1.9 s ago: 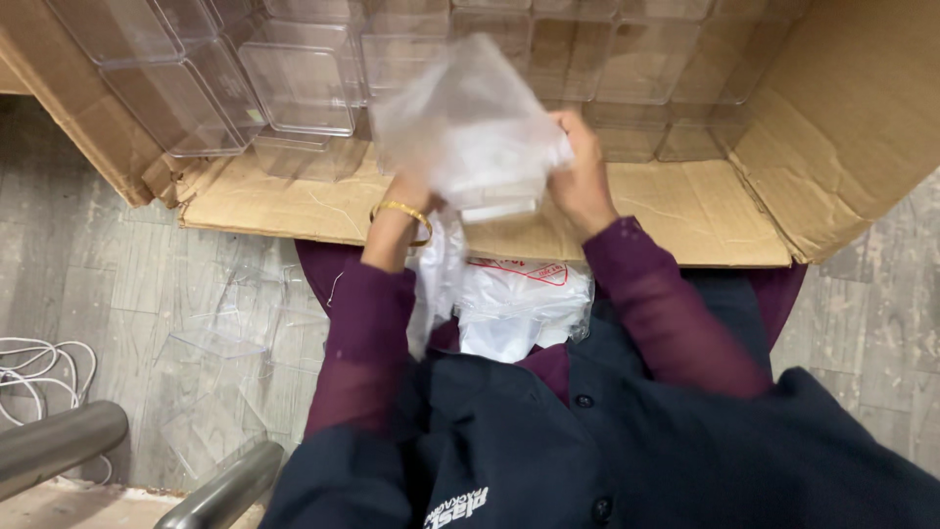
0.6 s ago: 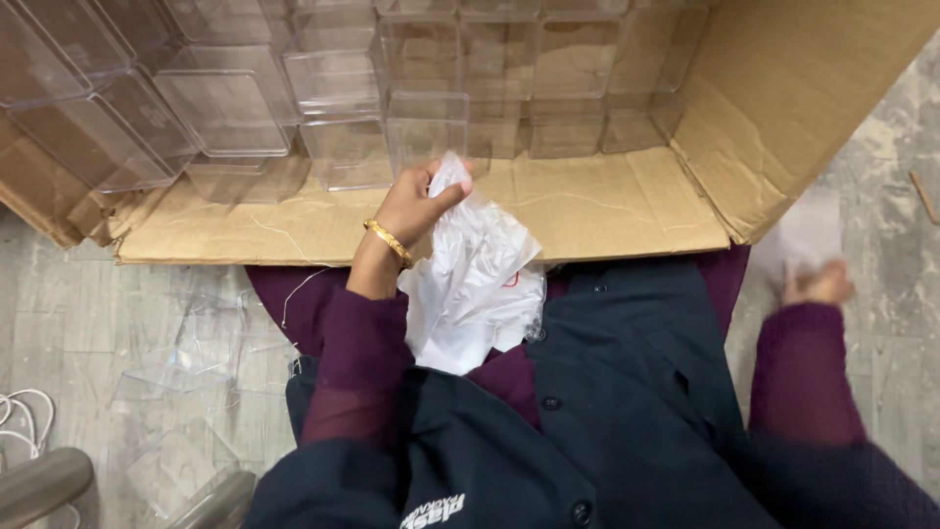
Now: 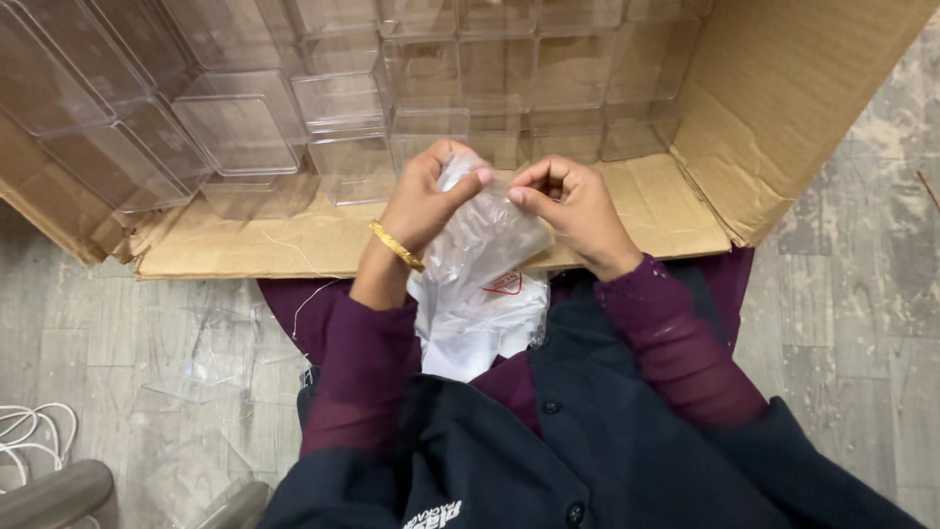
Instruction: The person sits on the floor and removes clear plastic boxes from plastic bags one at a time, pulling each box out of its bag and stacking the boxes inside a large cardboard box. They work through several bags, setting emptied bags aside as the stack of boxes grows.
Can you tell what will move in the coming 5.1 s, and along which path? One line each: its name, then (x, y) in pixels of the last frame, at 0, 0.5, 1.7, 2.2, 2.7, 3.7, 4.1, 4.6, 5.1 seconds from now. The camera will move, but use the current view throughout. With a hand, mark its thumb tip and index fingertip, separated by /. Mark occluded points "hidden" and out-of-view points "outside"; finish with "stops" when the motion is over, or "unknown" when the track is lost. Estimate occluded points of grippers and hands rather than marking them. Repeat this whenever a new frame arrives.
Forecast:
bunch of thin plastic bags: (470, 247) (467, 255) (454, 243) (510, 235) (506, 246) (569, 259) (567, 250) (557, 261) (497, 268)
clear plastic box: (430, 135) (430, 135) (430, 135) (496, 167) (504, 140) (822, 201) hidden hidden hidden
thin clear plastic bag: (502, 228) (492, 196) (493, 180) (552, 138) (562, 140) (827, 198) hidden hidden hidden
thin clear plastic bag: hidden hidden hidden hidden hidden hidden hidden (562, 234) (500, 202)
left hand: (490, 173)/(482, 166) (483, 155)/(477, 174) (406, 150)/(401, 126) (456, 156)/(458, 169) (449, 108)/(440, 110) (515, 150)/(526, 152) (502, 134)/(539, 154) (528, 154)/(516, 162) (411, 132)/(427, 145)
right hand: (512, 190)/(513, 179) (531, 159)/(526, 159) (491, 118)/(489, 108) (534, 150)/(526, 145) (555, 120)/(542, 96) (865, 202)/(846, 197) (649, 137)/(654, 78) (567, 156)/(564, 154) (585, 135)/(569, 156)

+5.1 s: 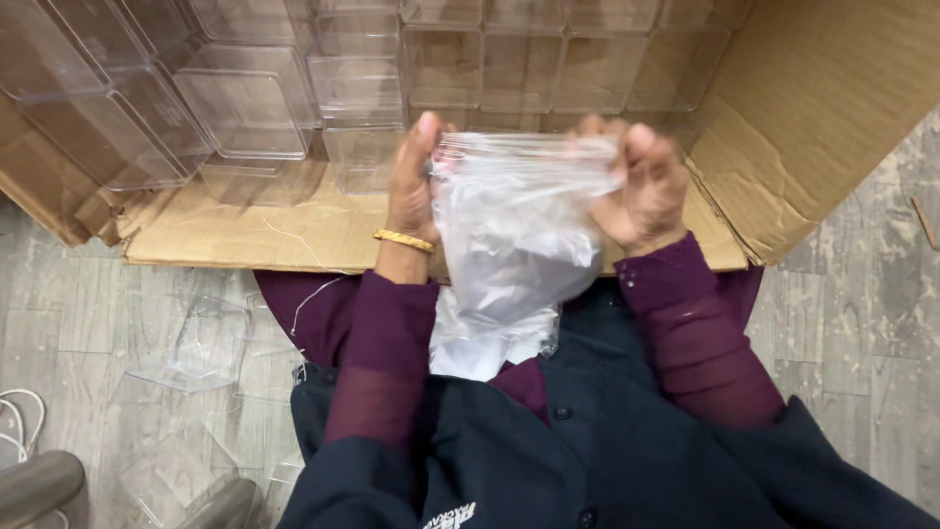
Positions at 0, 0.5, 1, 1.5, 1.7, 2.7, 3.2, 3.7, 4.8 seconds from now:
bunch of thin plastic bags: (511, 272) (379, 278) (414, 246) (426, 270) (428, 283) (402, 214) (376, 204) (400, 202) (429, 247)
clear plastic box: (357, 88) (357, 88) (430, 124) (493, 214) (495, 217) (638, 208) hidden hidden hidden
thin clear plastic bag: (521, 206) (411, 209) (439, 174) (494, 226) (502, 219) (651, 189) hidden hidden hidden
left hand: (431, 126)/(446, 140) (356, 152)/(336, 157) (372, 147)/(367, 155) (410, 166)/(416, 182) (415, 196)/(418, 214) (372, 95)/(368, 88) (285, 121)/(266, 92) (326, 114)/(350, 99) (335, 176)/(342, 205)
right hand: (620, 143)/(600, 163) (475, 143)/(474, 136) (499, 114)/(487, 80) (508, 154)/(501, 159) (526, 183)/(512, 187) (701, 155)/(664, 129) (874, 193)/(886, 180) unknown

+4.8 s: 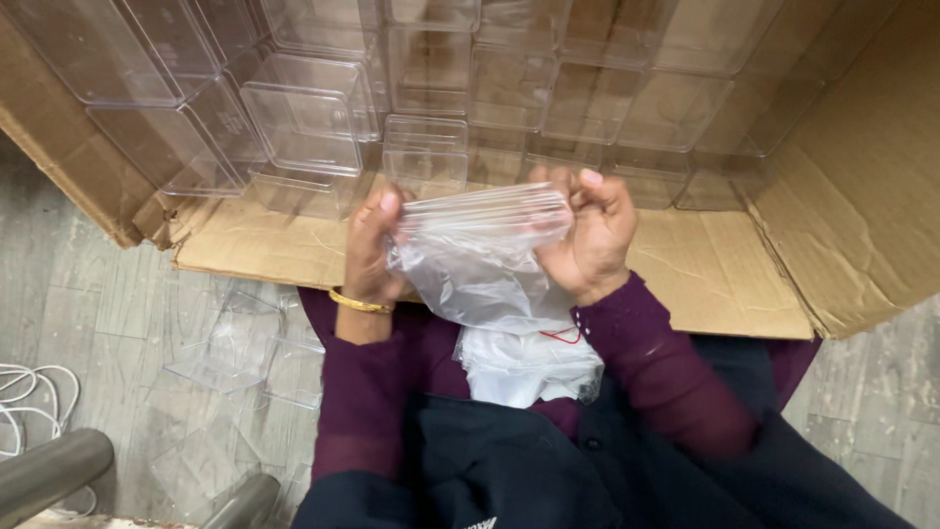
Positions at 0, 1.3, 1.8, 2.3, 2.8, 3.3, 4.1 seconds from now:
bunch of thin plastic bags: (477, 279) (475, 270) (258, 397) (254, 343) (284, 312) (323, 283) (327, 276)
clear plastic box: (426, 151) (455, 182) (437, 196) (420, 237) (469, 234) (510, 247) (513, 246)
thin clear plastic bag: (482, 242) (475, 241) (309, 384) (379, 365) (416, 347) (510, 339) (510, 337)
left hand: (390, 201)/(392, 229) (417, 167)/(426, 167) (294, 293)/(273, 240) (403, 278)/(377, 193) (455, 297)/(422, 179) (498, 314)/(471, 177) (502, 310)/(477, 180)
right hand: (591, 181)/(575, 217) (522, 177)/(507, 177) (482, 218)/(486, 222) (475, 216)/(468, 207) (536, 226)/(522, 195) (539, 299)/(548, 244) (532, 316)/(520, 187)

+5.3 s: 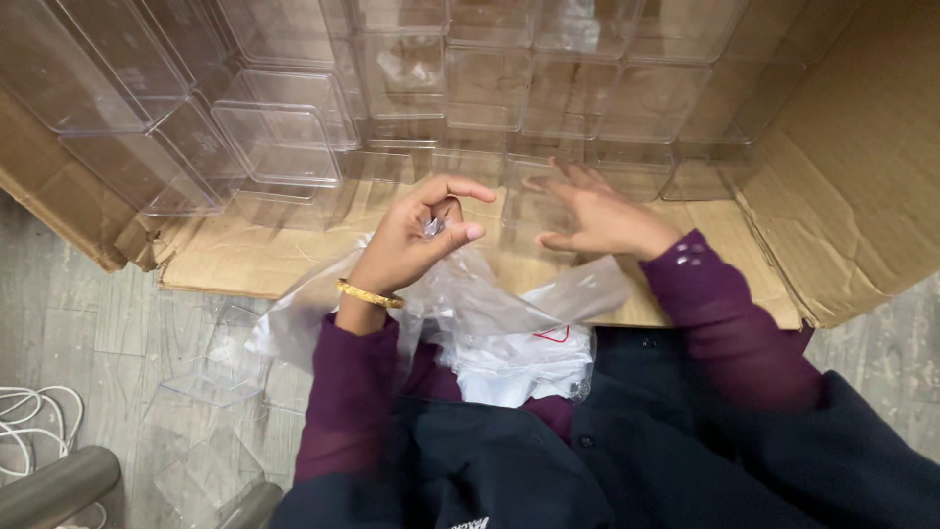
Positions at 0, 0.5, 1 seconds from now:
bunch of thin plastic bags: (308, 316) (332, 295) (333, 284)
thin clear plastic bag: (514, 298) (545, 312) (607, 344)
left hand: (483, 233)/(489, 197) (473, 213)/(479, 193) (500, 245)/(498, 247)
right hand: (541, 244)/(526, 177) (508, 261)/(503, 252) (523, 253)/(539, 266)

